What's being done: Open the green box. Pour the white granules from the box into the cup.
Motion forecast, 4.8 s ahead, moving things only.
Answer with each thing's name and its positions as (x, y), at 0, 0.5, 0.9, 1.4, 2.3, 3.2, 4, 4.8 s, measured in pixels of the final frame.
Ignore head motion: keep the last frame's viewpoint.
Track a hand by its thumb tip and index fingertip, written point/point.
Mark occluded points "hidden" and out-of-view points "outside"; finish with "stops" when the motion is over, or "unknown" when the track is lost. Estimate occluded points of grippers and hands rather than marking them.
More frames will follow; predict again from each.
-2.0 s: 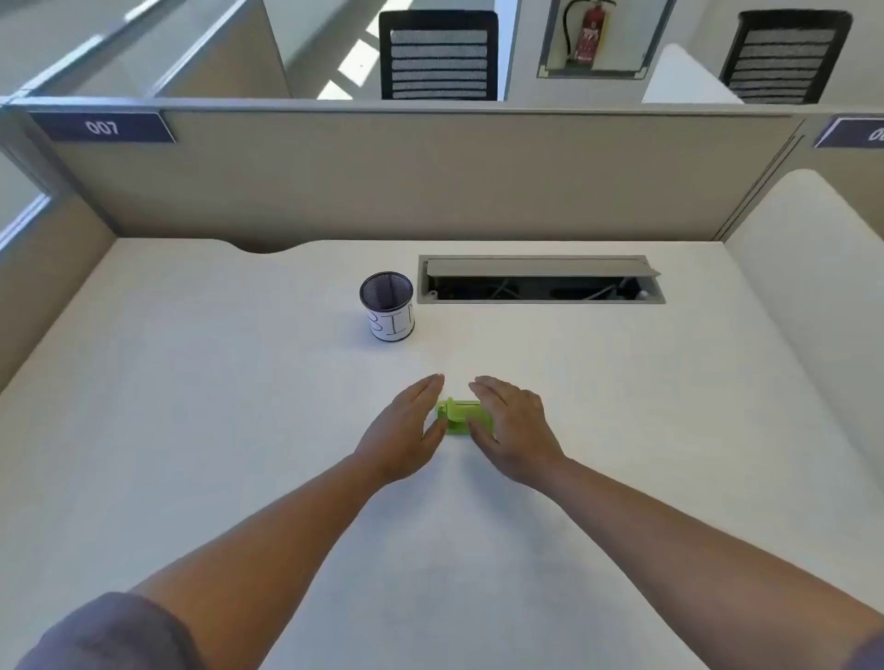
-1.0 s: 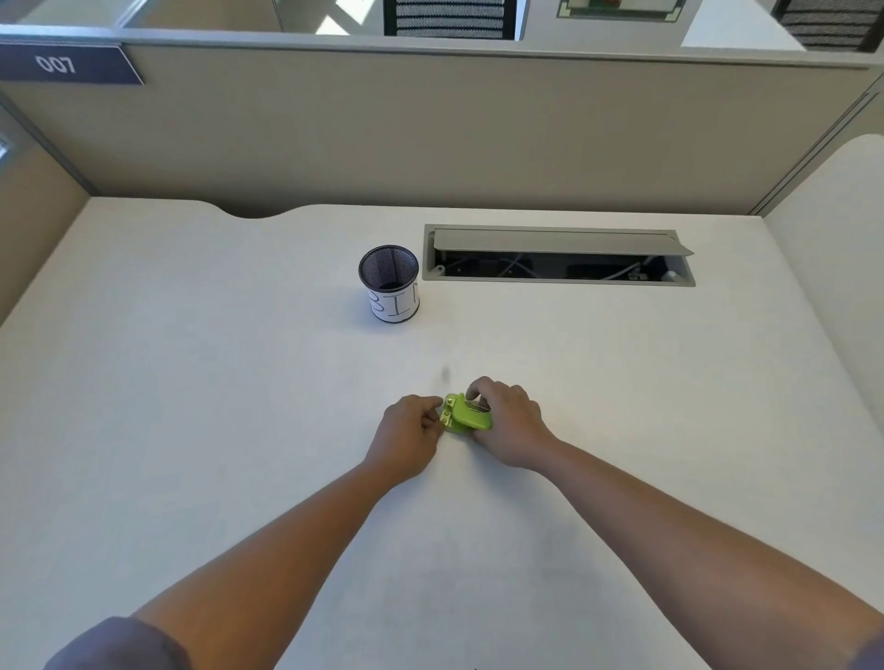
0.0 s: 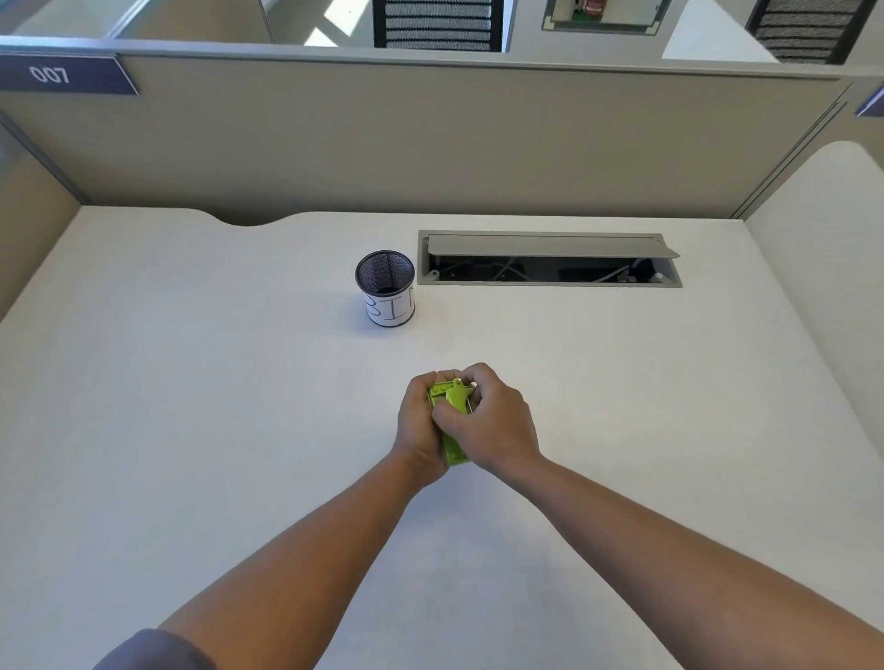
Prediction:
green plastic box top (hole punch): (450, 412) (459, 409) (458, 407) (457, 402) (454, 406) (489, 378) (493, 396) hidden
clear plastic box tray: hidden hidden hidden hidden hidden (447, 401) (435, 407) (428, 385)
left hand: (451, 380)/(466, 387) (454, 380)/(473, 391) (451, 378)/(474, 393) (432, 367)/(480, 389) (430, 370)/(478, 378) (424, 360)/(475, 367) (416, 364)/(462, 375) (406, 349)/(453, 354)
right hand: (439, 407)/(451, 387) (447, 403)/(458, 391) (447, 406)/(463, 394) (444, 398)/(466, 386) (449, 390)/(463, 384) (491, 346)/(478, 359) (485, 384)/(492, 362) (469, 378)/(470, 385)

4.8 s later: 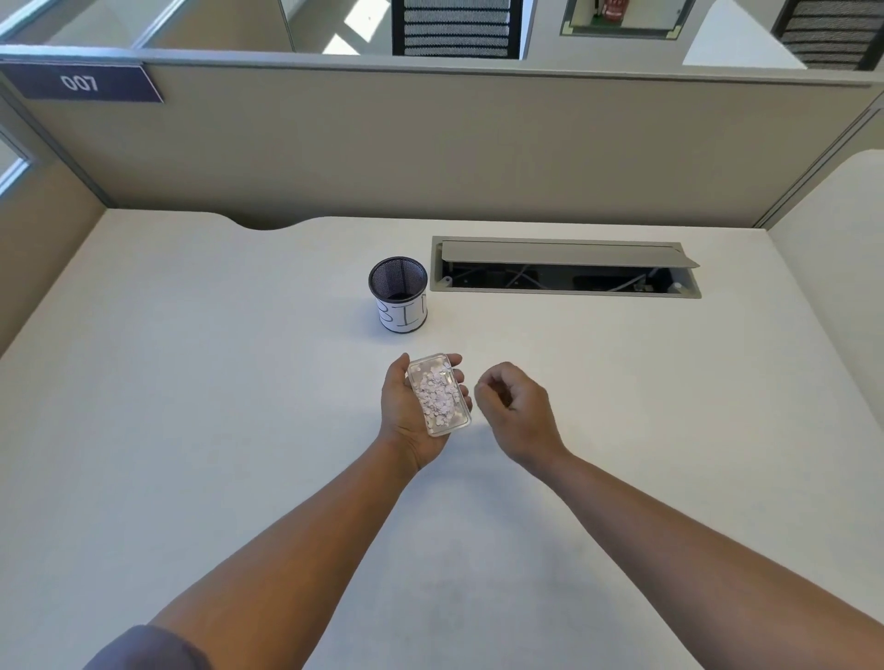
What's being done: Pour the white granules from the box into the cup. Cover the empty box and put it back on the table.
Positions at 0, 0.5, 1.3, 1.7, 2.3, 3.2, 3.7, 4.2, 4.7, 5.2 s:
clear plastic box tray: (438, 394) (434, 362) (421, 278) (406, 275) (390, 279) (398, 271) (424, 267) (450, 290) (469, 351) (462, 392)
left hand: (417, 357)/(464, 363) (408, 337)/(446, 330) (422, 296)/(376, 257) (420, 292)/(386, 262) (418, 293)/(385, 261) (424, 294)/(387, 262) (424, 299)/(387, 261) (429, 304)/(411, 288) (460, 355)/(459, 345) (453, 393)/(454, 386)
right hand: (480, 388)/(480, 395) (460, 377)/(466, 372) (450, 270)/(442, 269) (419, 258)/(417, 250) (394, 267)/(397, 277) (422, 267)/(412, 267) (450, 269)/(452, 253) (472, 302)/(481, 288) (504, 366)/(507, 361) (497, 421)/(506, 389)

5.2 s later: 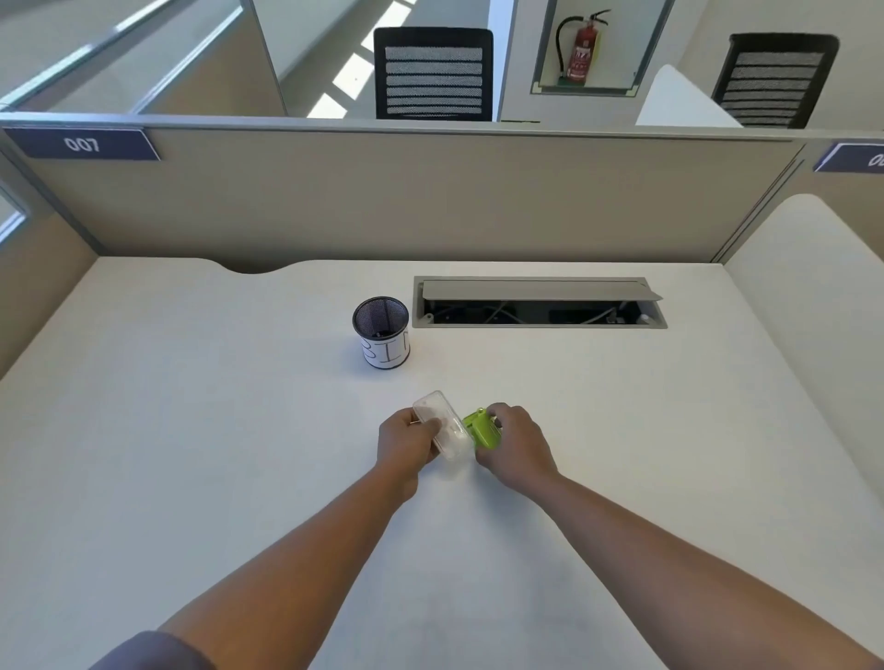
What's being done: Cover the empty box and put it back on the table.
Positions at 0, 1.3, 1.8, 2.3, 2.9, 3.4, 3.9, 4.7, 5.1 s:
green plastic box top (hole punch): (482, 430) (485, 428) (480, 427) (476, 429) (458, 414) (458, 416) (464, 436) (472, 452) (477, 465)
clear plastic box tray: (443, 424) (463, 433) (466, 428) hidden hidden hidden hidden hidden hidden
left hand: (435, 426)/(435, 419) (465, 429)/(471, 420) (468, 427)/(474, 411) (469, 425)/(476, 413) (446, 423)/(440, 406) (450, 437)/(441, 398) (431, 419)/(443, 422) (442, 439)/(453, 443) (450, 442)/(468, 450)
right hand: (478, 452)/(486, 420) (489, 419)/(471, 409) (479, 410)/(470, 414) (472, 411)/(473, 402) (477, 424)/(471, 410) (474, 450)/(475, 417) (488, 442)/(480, 428) (494, 436)/(491, 441) (501, 454)/(484, 452)

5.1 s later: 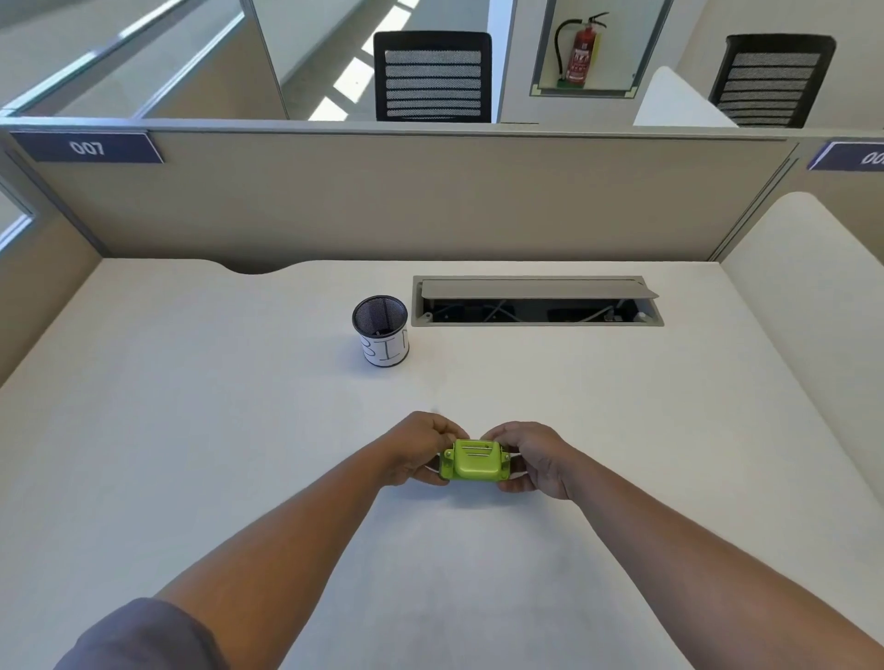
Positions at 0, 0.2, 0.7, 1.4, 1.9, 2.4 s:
green plastic box top (hole punch): (475, 460) (474, 465) (472, 451) (474, 438) stops
left hand: (448, 437)/(466, 445) (446, 443)/(464, 451) (438, 437)/(450, 443) (446, 444)/(455, 424) (448, 462)/(458, 433) (448, 463)/(454, 428)
right hand: (498, 449)/(482, 447) (500, 457)/(483, 455) (501, 442)/(491, 441) (501, 455)/(490, 424) (497, 457)/(486, 433) (492, 457)/(485, 431)

